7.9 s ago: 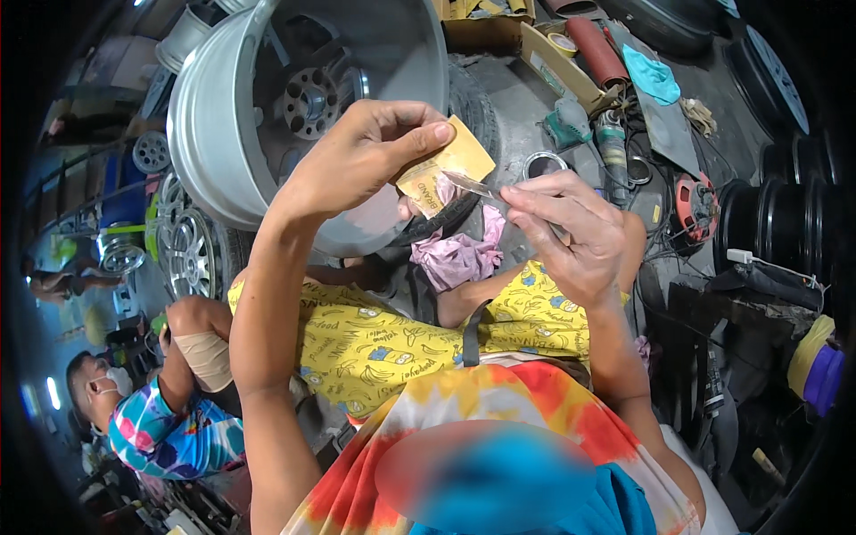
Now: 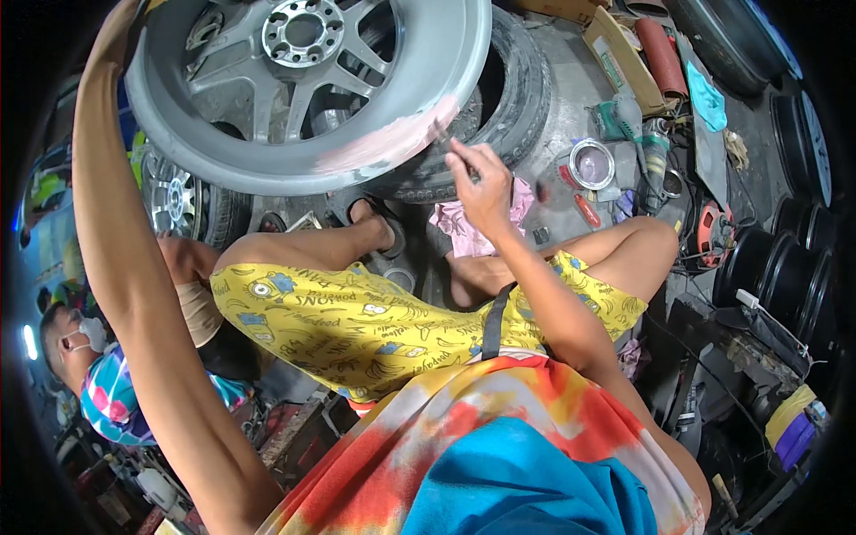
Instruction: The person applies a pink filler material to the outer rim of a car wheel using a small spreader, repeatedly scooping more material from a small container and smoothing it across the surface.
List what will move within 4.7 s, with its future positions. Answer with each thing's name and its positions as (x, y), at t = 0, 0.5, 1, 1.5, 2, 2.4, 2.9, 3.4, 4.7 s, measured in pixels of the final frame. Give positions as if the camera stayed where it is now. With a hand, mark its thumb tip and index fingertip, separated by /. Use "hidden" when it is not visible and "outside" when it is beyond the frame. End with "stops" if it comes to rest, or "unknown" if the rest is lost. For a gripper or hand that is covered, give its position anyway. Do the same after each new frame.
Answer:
grey alloy car wheel with pink filler patch: hidden hidden hidden (303, 33) (300, 38) (319, 37) (326, 41) (331, 42) (324, 42)
small metal spreader blade: (448, 140) (409, 180) (394, 193) outside outside (436, 139) (405, 186) (408, 173) (412, 171)
right hand: (450, 159)/(452, 144) (419, 191)/(420, 174) (404, 203)/(403, 184) outside outside (443, 151)/(435, 133) (410, 200)/(411, 182) (412, 194)/(411, 178) (424, 185)/(422, 166)

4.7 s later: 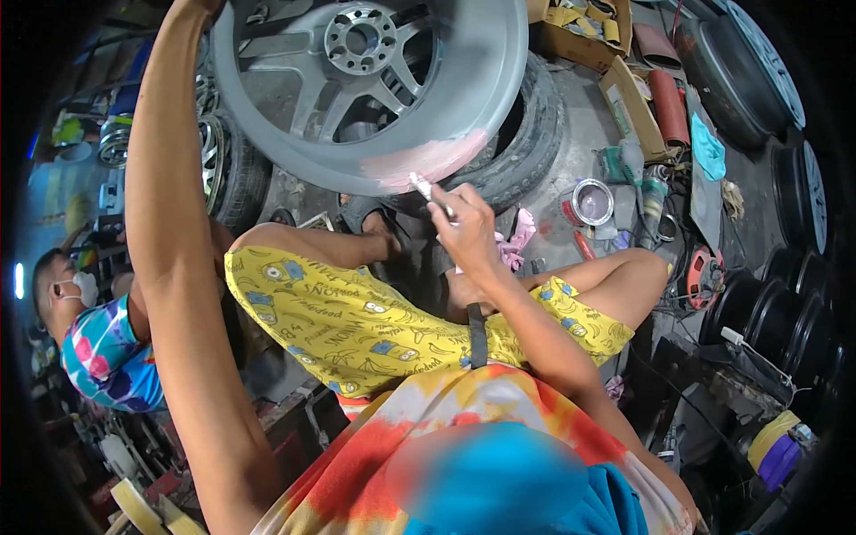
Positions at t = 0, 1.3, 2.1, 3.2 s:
small metal spreader blade: (425, 189) (407, 196) (458, 167) (408, 201)
right hand: (435, 203)/(436, 185) (419, 212)/(421, 194) (468, 176)/(467, 167) (424, 213)/(427, 198)

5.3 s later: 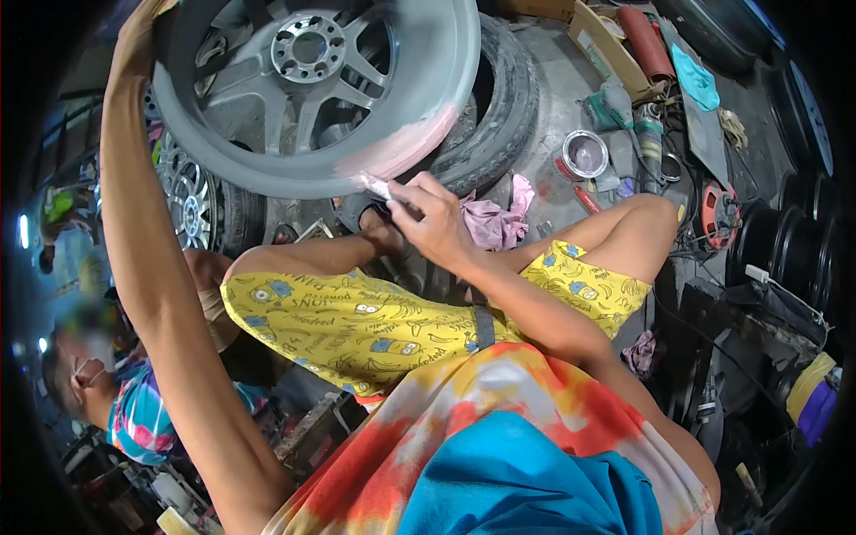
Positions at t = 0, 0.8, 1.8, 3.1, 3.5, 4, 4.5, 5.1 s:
grey alloy car wheel with pink filler patch: (313, 63) (309, 65) (306, 63) (308, 64) (321, 60) (305, 65) (296, 67) (298, 69)
small metal spreader blade: (380, 187) (403, 175) (391, 186) (398, 177) (398, 175) (457, 133) (433, 134) (434, 143)
yellow paper card with pink filler: (166, 5) outside (154, 5) (159, 0) outside (152, 7) (134, 31) (135, 29)
left hand: outside outside outside (146, 2)/outside outside (147, 0)/outside (131, 23)/(146, 18) (132, 22)/(146, 15)
right hand: (396, 203)/(393, 184) (411, 189)/(412, 175) (404, 197)/(407, 183) (411, 190)/(413, 172) (404, 194)/(406, 179) (465, 145)/(466, 133) (433, 148)/(437, 138) (444, 155)/(446, 143)

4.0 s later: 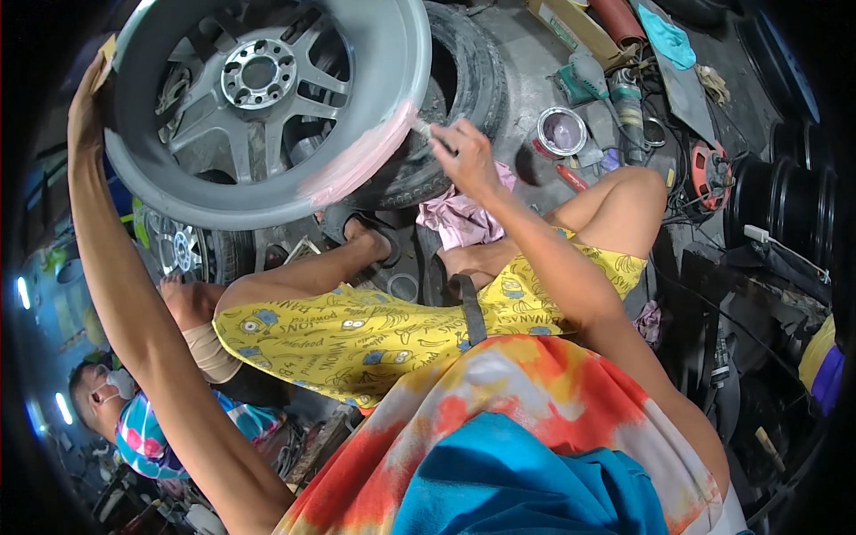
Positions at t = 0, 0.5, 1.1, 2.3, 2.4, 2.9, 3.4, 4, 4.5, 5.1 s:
grey alloy car wheel with pink filler patch: (265, 87) (257, 91) (259, 92) (265, 86) (265, 87) (265, 87) (270, 86) (276, 96) (274, 104) (230, 141)
small metal spreader blade: (424, 130) (402, 135) (403, 144) (401, 148) (420, 127) (394, 158) (415, 198) (485, 167) (483, 166) (496, 160)
yellow paper card with pink filler: (106, 62) (95, 85) (94, 84) (100, 68) (101, 67) (100, 65) (119, 59) hidden hidden (340, 32)
right hand: (435, 141)/(433, 128) (402, 149)/(406, 138) (414, 154)/(415, 142) (418, 158)/(416, 143) (435, 136)/(433, 122) (406, 173)/(406, 164) (439, 202)/(433, 202) (496, 173)/(491, 173) (495, 172)/(492, 172) (509, 166)/(507, 169)

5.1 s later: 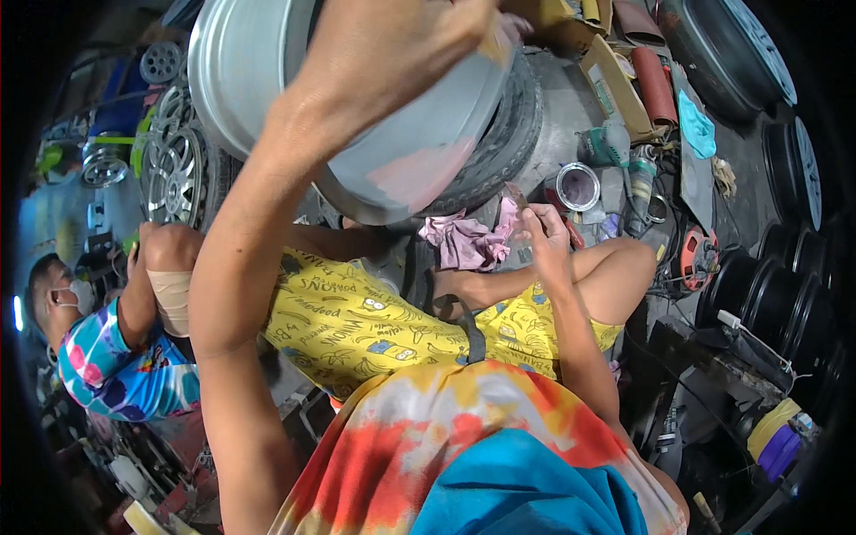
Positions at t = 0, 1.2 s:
grey alloy car wheel with pink filler patch: (341, 83) (357, 58)
small metal spreader blade: (518, 198) (543, 208)
yellow paper card with pink filler: (494, 43) (489, 111)
left hand: outside (492, 71)/(485, 94)
right hand: (528, 206)/(524, 208) (535, 181)/(532, 133)

